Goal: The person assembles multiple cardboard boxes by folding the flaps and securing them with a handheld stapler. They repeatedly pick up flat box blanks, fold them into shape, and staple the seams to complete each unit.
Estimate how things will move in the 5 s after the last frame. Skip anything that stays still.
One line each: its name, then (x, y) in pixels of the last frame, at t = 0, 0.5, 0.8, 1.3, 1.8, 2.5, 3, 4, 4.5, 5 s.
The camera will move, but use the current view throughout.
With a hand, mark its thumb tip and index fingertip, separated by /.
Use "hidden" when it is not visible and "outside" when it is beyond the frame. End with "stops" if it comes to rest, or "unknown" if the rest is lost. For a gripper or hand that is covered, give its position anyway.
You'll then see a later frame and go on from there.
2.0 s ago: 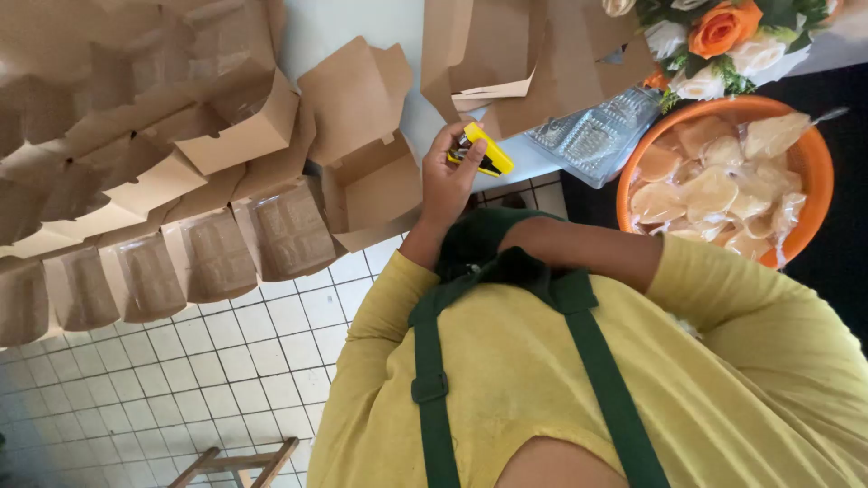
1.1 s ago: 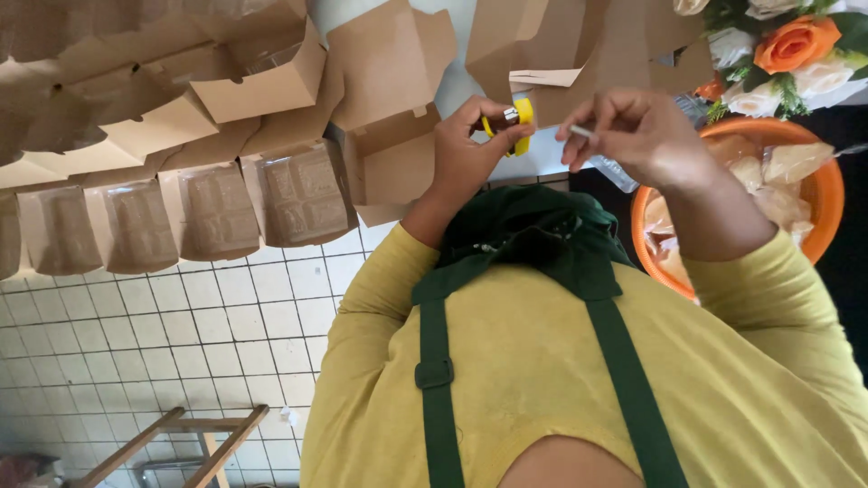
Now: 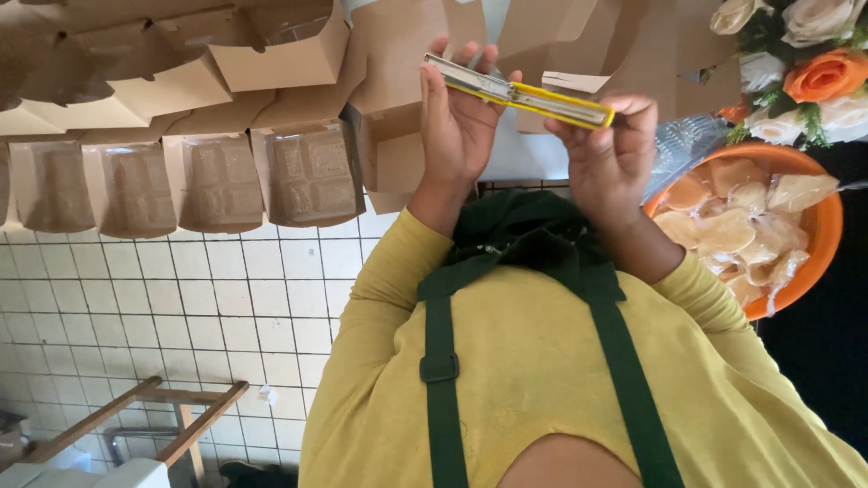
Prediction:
yellow stapler: (515, 94) (521, 155) (532, 165) (541, 167) (554, 169) (556, 170) (557, 172) (559, 173) (541, 172) (566, 184)
strip of staples: hidden (560, 117) (545, 112) (563, 118) (580, 124) (580, 124) (582, 127) (586, 126) hidden hidden
left hand: (421, 69)/(445, 39) (512, 97)/(540, 120) (534, 111)/(555, 135) (553, 117)/(564, 141) (559, 127)/(578, 145) (563, 128)/(579, 149) (565, 128)/(581, 152) (566, 130)/(581, 152) (534, 129)/(551, 145) (574, 155)/(589, 164)
right hand: (604, 130)/(608, 113) (575, 118)/(564, 102) (558, 112)/(548, 104) (571, 134)/(564, 120) (591, 114)/(591, 102) (594, 109)/(598, 102) (597, 105)/(604, 101) (599, 104)/(604, 98) (584, 168)/(575, 124) (584, 193)/(574, 145)

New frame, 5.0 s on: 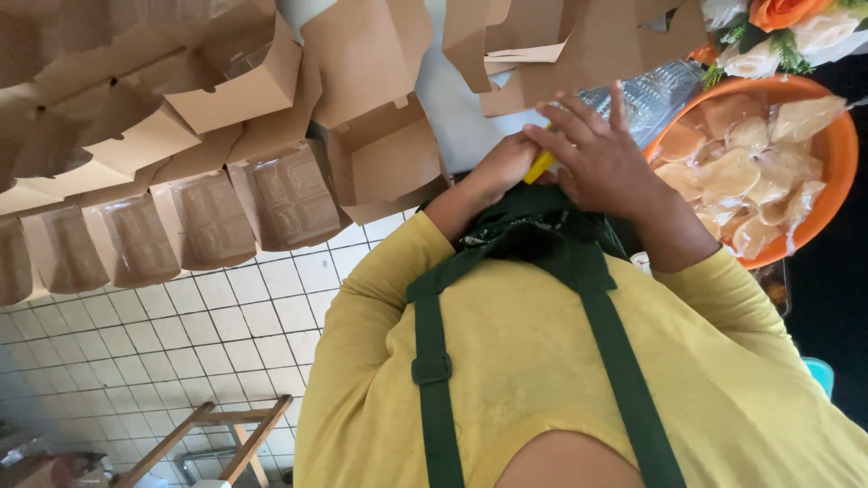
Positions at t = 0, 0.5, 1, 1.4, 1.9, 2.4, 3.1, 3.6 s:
yellow stapler: (538, 165) (591, 120) (630, 74) (578, 72) (565, 69) (741, 13) (589, 53) (641, 13)
brown cardboard box: (515, 33) (507, 30) (549, 82) (567, 100) (580, 99) (529, 152) (504, 133) (537, 128)
left hand: (545, 132)/(563, 137) (485, 80)/(478, 32) (532, 110)/(519, 100) (532, 141)/(534, 131) (531, 136)/(533, 110) (482, 137)/(469, 134) (440, 80)/(439, 64) (456, 52)/(472, 41)
right hand: (554, 173)/(529, 129) (581, 133)/(575, 107) (626, 45)/(618, 46) (561, 59)/(564, 73) (539, 60)/(555, 77) outside (583, 19)/(585, 33) outside

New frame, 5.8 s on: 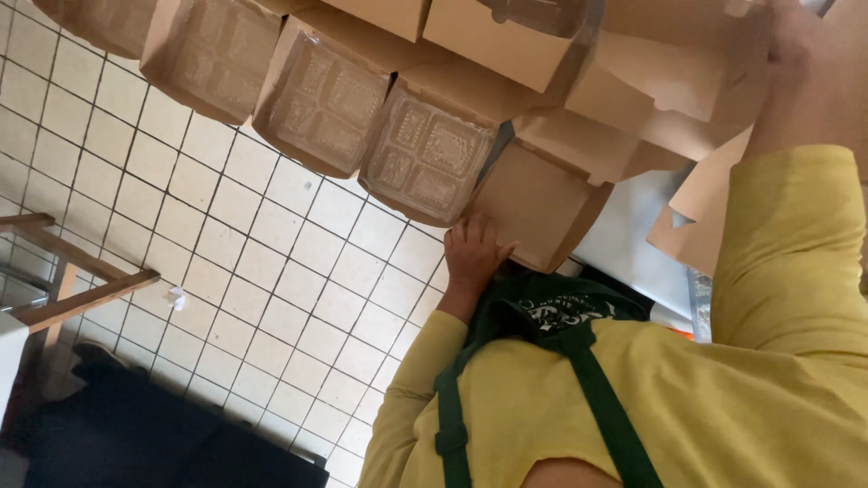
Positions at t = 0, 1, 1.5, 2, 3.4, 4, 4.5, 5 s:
yellow stapler: hidden (672, 203) (742, 278) outside (779, 277) stops
brown cardboard box: (719, 203) (719, 203) (719, 203) (719, 203) (821, 175) (810, 172) (851, 159) (695, 180)
left hand: (517, 238)/(489, 220) (498, 253)/(473, 222) (582, 258)/(573, 229) (630, 249)/(629, 227) outside outside (856, 301)/outside (712, 269)/(716, 236)

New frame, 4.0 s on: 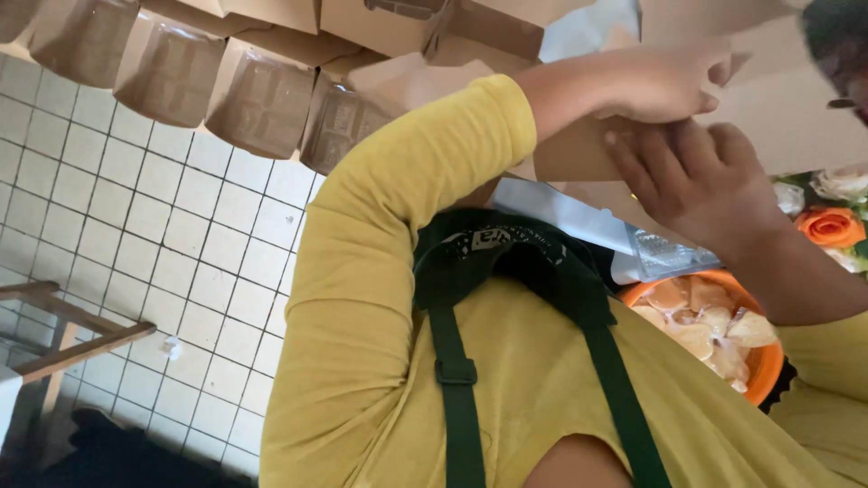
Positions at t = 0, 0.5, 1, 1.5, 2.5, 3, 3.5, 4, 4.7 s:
yellow stapler: (660, 182) (660, 182) (660, 182) (660, 182) (660, 182) (644, 179) (688, 164) (691, 169) (652, 162)
brown cardboard box: (678, 102) (678, 80) (592, 130) (582, 135) (594, 158) (602, 153) (609, 159) stops
left hand: (710, 104)/(731, 66) (597, 96)/(598, 44) (562, 154)/(553, 122) (562, 124)/(543, 126) (590, 204)/(586, 194) (594, 201)/(622, 172) (610, 213)/(627, 196) (597, 206)/(625, 185) (594, 195)/(618, 178)
right hand: (651, 160)/(617, 122) (721, 171)/(732, 129) (576, 190)/(588, 150) (571, 173)/(572, 174) (625, 201)/(644, 194) (651, 185)/(672, 177) (698, 147)/(685, 152) (682, 147)/(666, 168) (653, 147)/(643, 153)

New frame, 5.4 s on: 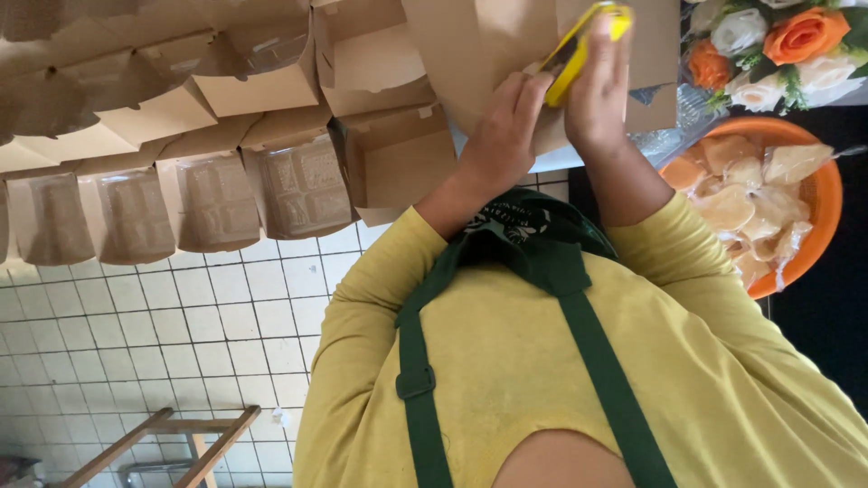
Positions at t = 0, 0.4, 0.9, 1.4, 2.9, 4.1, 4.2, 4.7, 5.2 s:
yellow stapler: (583, 52) (605, 58) (633, 67) (633, 67) (633, 67) (680, 82) (637, 90) (628, 96) (576, 116)
brown cardboard box: (522, 68) (529, 82) (485, 74) (524, 64) (568, 106) (565, 109) (567, 112) (563, 117) (571, 128)
left hand: (532, 120)/(551, 76) (466, 86)/(458, 86) (354, 120)/(385, 112) (384, 113)/(356, 55) (518, 141)/(532, 135) (552, 164)/(561, 123) (563, 172)/(574, 132) (568, 172)/(573, 149) (558, 179)/(548, 174)
right hand: (621, 27)/(596, 18) (638, 32)/(664, 2) (549, 153)/(552, 6) (518, 122)/(501, 80) (577, 127)/(584, 90) (644, 79)/(646, 67) (615, 86)/(612, 95) (599, 84)/(605, 109) (552, 110)/(561, 128)

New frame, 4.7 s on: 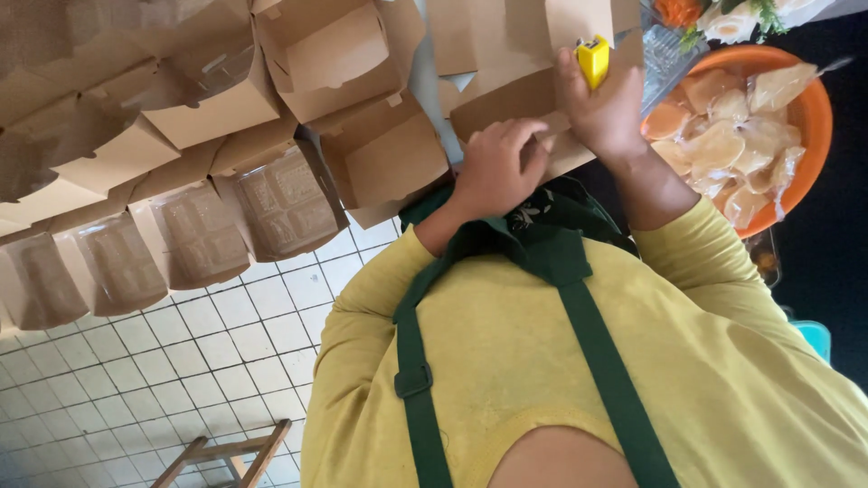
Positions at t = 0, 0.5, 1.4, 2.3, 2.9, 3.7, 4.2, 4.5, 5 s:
yellow stapler: (593, 61) (541, 92) (648, 45) (718, 47) (536, 1) hidden hidden outside outside
brown cardboard box: (529, 95) (539, 104) (526, 88) (558, 129) (423, 138) outside outside outside outside
left hand: (544, 152)/(545, 127) (535, 160)/(524, 156) (574, 173)/(573, 164) (517, 52)/(517, 49) (330, 92)/(325, 87) (392, 127)/(364, 104) (405, 124)/(375, 95) (412, 129)/(381, 100) (415, 144)/(393, 122)
right hand: (560, 53)/(571, 78) (516, 90)/(528, 106) (596, 70)/(634, 20) (673, 52)/(673, 45) (524, 11)/outside outside outside (275, 27)/(226, 1) (631, 94)/(638, 85)

